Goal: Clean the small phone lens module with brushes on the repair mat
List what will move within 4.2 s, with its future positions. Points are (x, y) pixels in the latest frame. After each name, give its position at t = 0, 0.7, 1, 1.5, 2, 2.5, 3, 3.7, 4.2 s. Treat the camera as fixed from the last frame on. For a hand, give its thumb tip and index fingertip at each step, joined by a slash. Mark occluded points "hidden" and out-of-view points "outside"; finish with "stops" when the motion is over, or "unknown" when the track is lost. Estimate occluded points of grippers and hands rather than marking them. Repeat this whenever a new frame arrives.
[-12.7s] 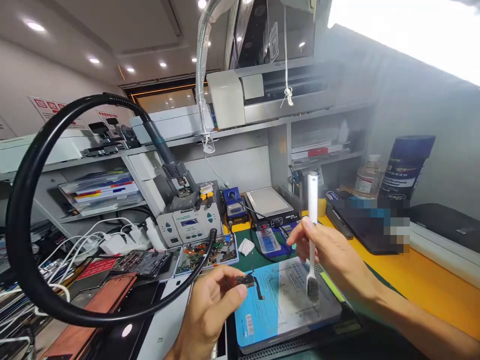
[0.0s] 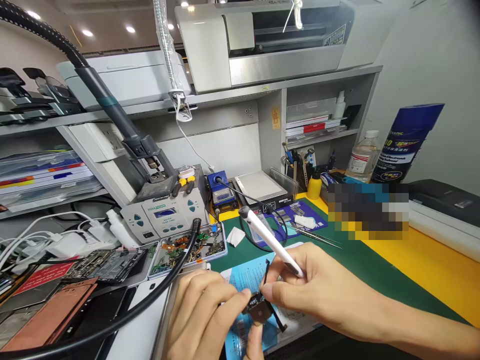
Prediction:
white and gray cleaning brush: (287, 257) (290, 277) (290, 277) (288, 282) (287, 291) (286, 298) (285, 301) (285, 306) (287, 300)
small phone lens module with flex cables: (259, 309) (252, 296) (250, 294) (252, 293) (250, 289) (247, 286) (248, 287) stops
left hand: (239, 310)/(250, 297) (236, 301)/(243, 292) (235, 300)/(241, 291) (236, 302)/(242, 292) (232, 303)/(241, 300) (240, 299)/(241, 293) (240, 301)/(241, 291) (239, 304)/(244, 290) (240, 306)/(245, 293)
right hand: (265, 289)/(277, 312) (265, 298)/(269, 313) (265, 290)/(282, 305) (260, 293)/(284, 311) (265, 292)/(261, 300) (265, 299)/(257, 306) (265, 302)/(254, 307) (271, 308)/(254, 311) (274, 305)/(269, 330)

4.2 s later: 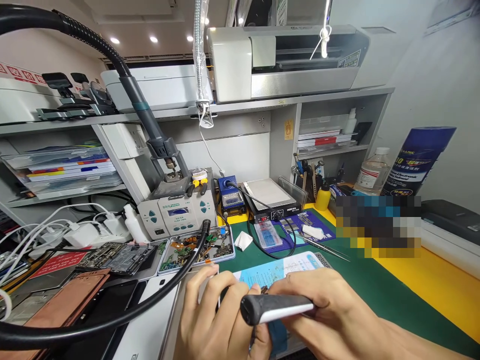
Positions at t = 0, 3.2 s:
white and gray cleaning brush: (300, 304) (302, 272)
small phone lens module with flex cables: (263, 291) (279, 321)
right hand: (287, 308)/(282, 332) (283, 304)/(303, 317)

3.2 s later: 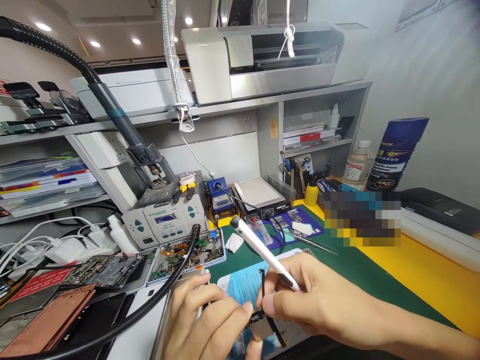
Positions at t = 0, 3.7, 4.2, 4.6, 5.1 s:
white and gray cleaning brush: (283, 272) (300, 310) (301, 308) (302, 321) (303, 324)
small phone lens module with flex cables: (259, 325) (246, 350) (242, 341) (249, 334) (251, 330)
right hand: (264, 307)/(283, 318) (274, 340)/(272, 353) (282, 337)/outside (285, 339)/(269, 349) (274, 338)/(274, 344)

